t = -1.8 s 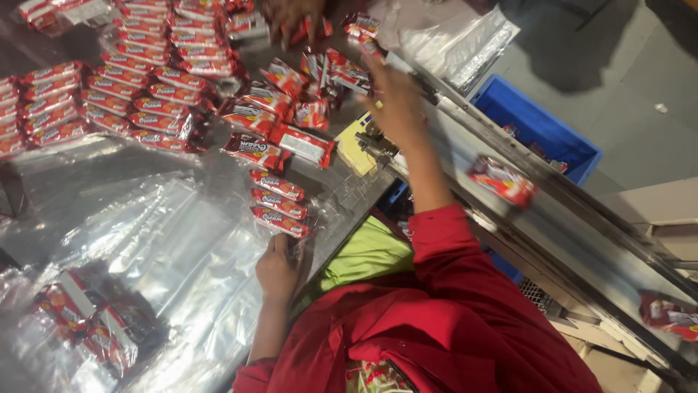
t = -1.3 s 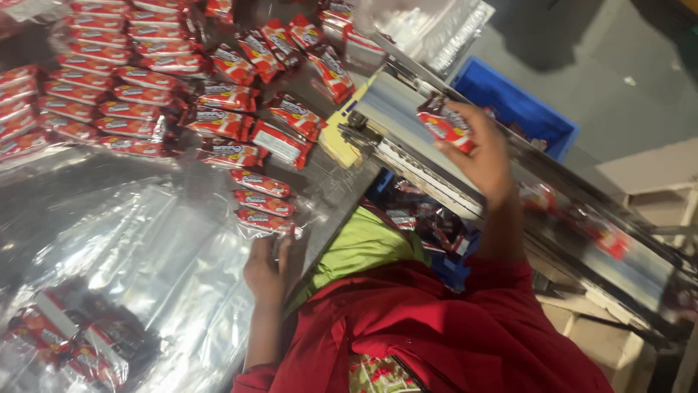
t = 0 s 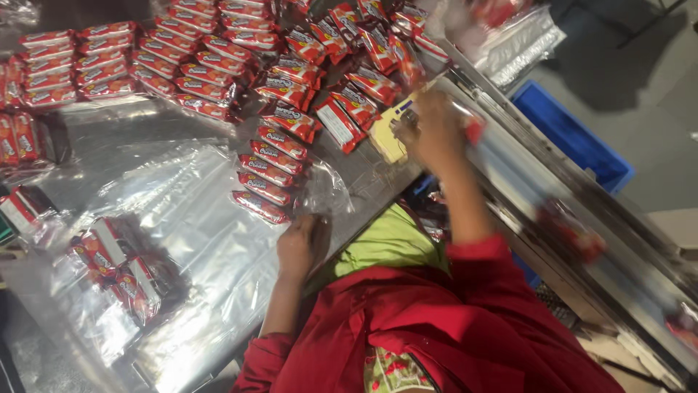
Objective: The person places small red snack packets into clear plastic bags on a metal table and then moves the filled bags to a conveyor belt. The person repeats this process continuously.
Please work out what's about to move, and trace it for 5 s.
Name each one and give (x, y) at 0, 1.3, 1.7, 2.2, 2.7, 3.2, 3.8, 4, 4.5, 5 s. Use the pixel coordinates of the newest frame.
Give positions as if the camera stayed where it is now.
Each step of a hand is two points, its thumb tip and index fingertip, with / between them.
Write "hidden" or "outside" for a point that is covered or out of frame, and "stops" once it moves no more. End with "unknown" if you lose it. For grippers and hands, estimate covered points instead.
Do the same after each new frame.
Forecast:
clear plastic bag: (286, 180) (287, 188) (285, 173) (284, 181) (268, 174) (186, 113) (194, 99) stops
clear plastic bag: hidden hidden hidden hidden hidden hidden (254, 216) (256, 216) (256, 217) (277, 214)
bunch of red snack packets: (453, 120) (321, 189) (316, 187) (316, 186) (302, 166) hidden hidden hidden hidden hidden
bunch of red snack packets: hidden hidden (403, 86) (350, 244) (287, 205) hidden hidden hidden hidden hidden
bunch of red snack packets: hidden hidden hidden hidden hidden hidden hidden (480, 151) (511, 149) (329, 216)
left hand: (320, 226)/(316, 221) (331, 227)/(316, 224) (320, 228)/(300, 211) (299, 222)/(300, 225) (272, 266)/(267, 256) (275, 272)/(257, 265) (267, 239)/(258, 253) (283, 228)/(282, 227) (274, 230)/(273, 225) (313, 230)/(313, 218)
right hand: (398, 135)/(412, 111) (320, 212)/(323, 182) (409, 103)/(407, 63) (384, 255)/(366, 235) (310, 215)/(307, 189) (248, 145)/(242, 139) (478, 153)/(497, 119) (474, 168)/(488, 130) (498, 177)/(527, 133) (345, 249)/(347, 189)

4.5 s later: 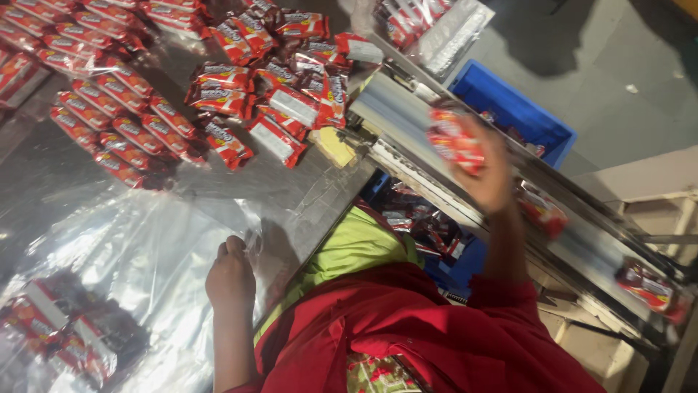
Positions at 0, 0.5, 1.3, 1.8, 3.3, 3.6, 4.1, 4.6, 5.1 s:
clear plastic bag: (218, 246) (227, 251) (238, 226) (255, 217) (223, 210) (227, 210) (225, 209) (209, 219) (234, 210)
bunch of red snack packets: (458, 140) (292, 234) (268, 211) (259, 209) (229, 180) (221, 184) (218, 187) hidden hidden
bunch of red snack packets: hidden hidden hidden (402, 125) (218, 226) (205, 224) (211, 229) hidden hidden
bunch of red snack packets: hidden hidden hidden hidden hidden (438, 140) (426, 140) (342, 263) (289, 198)
left hand: (240, 255)/(238, 250) (283, 247)/(281, 235) (289, 257)/(261, 253) (266, 263)/(261, 251) (267, 243)/(265, 232) (256, 234)/(250, 221) (260, 239)/(263, 226) (253, 234)/(259, 225) (304, 243)/(291, 228)
right hand: (451, 168)/(469, 122) (313, 263)/(305, 204) (277, 240)/(281, 212) (404, 140)/(406, 101) (295, 262)/(274, 241) (409, 141)/(422, 102) (439, 169)/(448, 122) (374, 263)/(356, 248) (294, 207)/(295, 188)

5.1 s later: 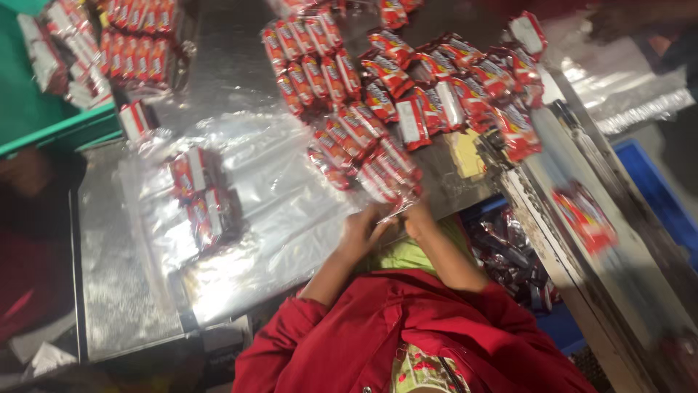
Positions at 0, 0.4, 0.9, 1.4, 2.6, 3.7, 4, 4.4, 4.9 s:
clear plastic bag: (363, 158) (360, 154) (347, 158) (347, 138) (257, 107) stops
clear plastic bag: hidden hidden hidden hidden (334, 188) (347, 185) (340, 185) (350, 186) (361, 179)
bunch of red snack packets: (390, 175) (379, 177) (370, 177) hidden hidden hidden hidden hidden hidden
bunch of red snack packets: hidden hidden (534, 174) (355, 176) hidden hidden hidden hidden hidden
bunch of red snack packets: hidden hidden hidden hidden hidden (493, 167) (368, 210) (360, 190) (362, 176)
left hand: (395, 218)/(390, 199) (377, 215)/(359, 198) (365, 211)/(354, 204) (364, 213)/(359, 205) (353, 224)/(346, 209) (368, 230)/(371, 212) (348, 207)/(352, 200) (334, 221)/(329, 208) (359, 219)/(350, 210)
right hand: (393, 184)/(399, 168) (515, 178)/(545, 156) (526, 206)/(544, 162) (373, 203)/(386, 178) (534, 176)/(547, 150) (481, 199)/(526, 139) (368, 241)/(376, 200) (357, 209)/(366, 181) (414, 233)/(408, 226)

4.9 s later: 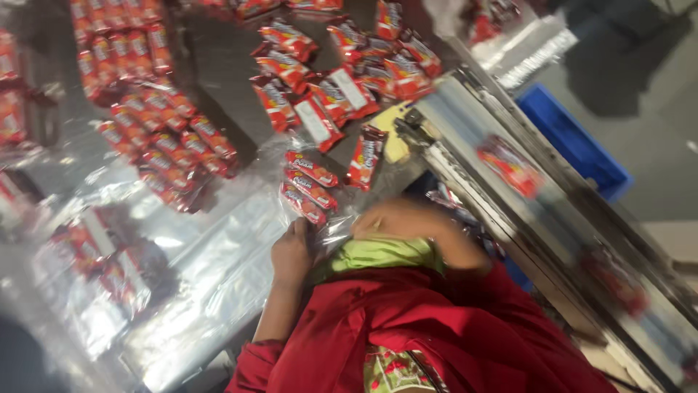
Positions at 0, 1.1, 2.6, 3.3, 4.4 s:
clear plastic bag: (308, 191) (283, 186) (283, 190) (296, 176) (279, 185)
bunch of red snack packets: (309, 188) (283, 163) hidden hidden hidden
bunch of red snack packets: hidden hidden (330, 202) (326, 189) (319, 181)
bunch of red snack packets: hidden hidden hidden (412, 87) (315, 217)
left hand: (315, 232)/(303, 225) (338, 240)/(334, 234) (326, 230)/(326, 231) (333, 229)/(314, 213) (320, 243)/(316, 242)
right hand: (370, 236)/(364, 229) (331, 229)/(325, 214) (339, 228)/(349, 186) (423, 103)/(427, 65) (334, 216)/(338, 195)

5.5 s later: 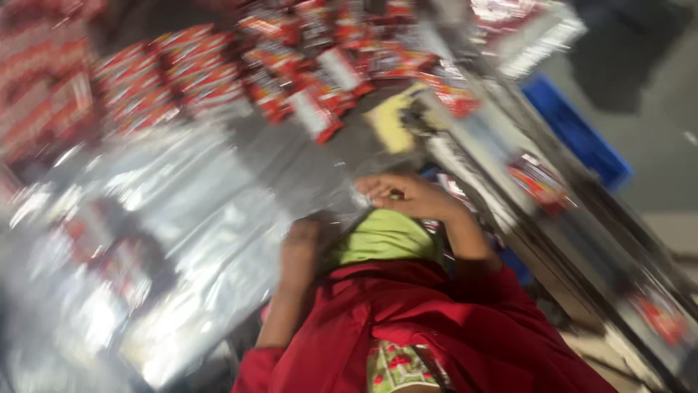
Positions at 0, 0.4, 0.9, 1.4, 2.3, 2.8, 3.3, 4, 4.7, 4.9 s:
clear plastic bag: (300, 180) (298, 179) (282, 184) (267, 198) (297, 178) (302, 181) (290, 188) (282, 176) stops
bunch of red snack packets: hidden (431, 105) (487, 117) (301, 222) (296, 177) (302, 178) (297, 161) (283, 155) hidden hidden
bunch of red snack packets: hidden hidden hidden hidden hidden (487, 129) (284, 201) (250, 188) (254, 186) hidden
bunch of red snack packets: hidden hidden hidden hidden hidden hidden hidden (464, 133) (476, 156) (351, 244)
left hand: (326, 237)/(322, 222) (306, 228)/(309, 220) (302, 226)/(295, 219) (261, 205)/(267, 203) (317, 226)/(300, 225) (315, 230)/(307, 220) (337, 250)/(329, 250) (303, 221)/(298, 204) (292, 217)/(287, 211) (287, 208)/(293, 208)
right hand: (383, 195)/(378, 191) (434, 116)/(442, 75) (477, 143)/(496, 90) (326, 246)/(299, 214) (420, 122)/(442, 90) (479, 163)/(502, 111) (302, 231)/(303, 199) (466, 159)/(477, 120) (468, 201)/(496, 141) (372, 253)/(358, 212)

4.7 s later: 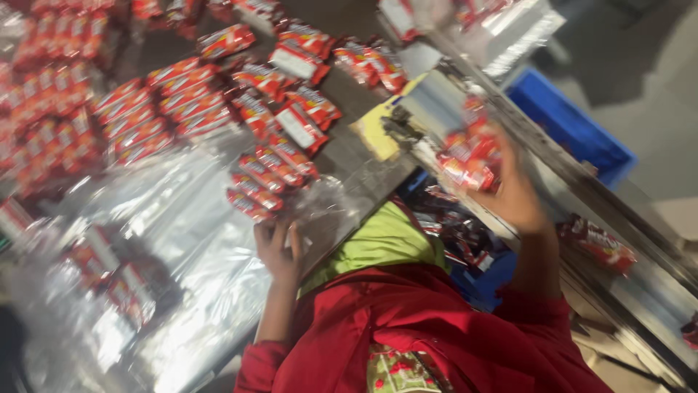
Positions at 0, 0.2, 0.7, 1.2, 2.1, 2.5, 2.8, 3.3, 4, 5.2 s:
clear plastic bag: (284, 183) (279, 183) (284, 182) (273, 175) (256, 178) (215, 137) (239, 49) stops
clear plastic bag: hidden hidden hidden hidden hidden (198, 246) (218, 236) (243, 222) (282, 191) (308, 181)
bunch of red snack packets: (471, 153) (353, 248) (319, 190) (306, 184) hidden hidden hidden hidden hidden hidden
bunch of red snack packets: hidden hidden hidden (452, 121) (287, 203) hidden hidden hidden hidden hidden
bunch of red snack packets: hidden hidden hidden hidden hidden hidden hidden (397, 75) (428, 99) (309, 183)
left hand: (293, 225)/(288, 219) (288, 216)/(294, 216) (332, 230)/(309, 226) (316, 220)/(300, 214) (304, 242)/(297, 230) (277, 286)/(272, 275) (276, 281)/(260, 271) (275, 263)/(268, 269) (317, 241)/(317, 225) (325, 226)/(313, 219)
right hand: (467, 199)/(490, 136) (374, 256)/(359, 216) (323, 215)/(334, 186) (460, 141)/(475, 103) (320, 222)/(318, 197) (262, 174)/(242, 158) (265, 177)/(254, 154) (420, 92)/(412, 58) (432, 137)/(442, 74) (389, 173)/(400, 163)

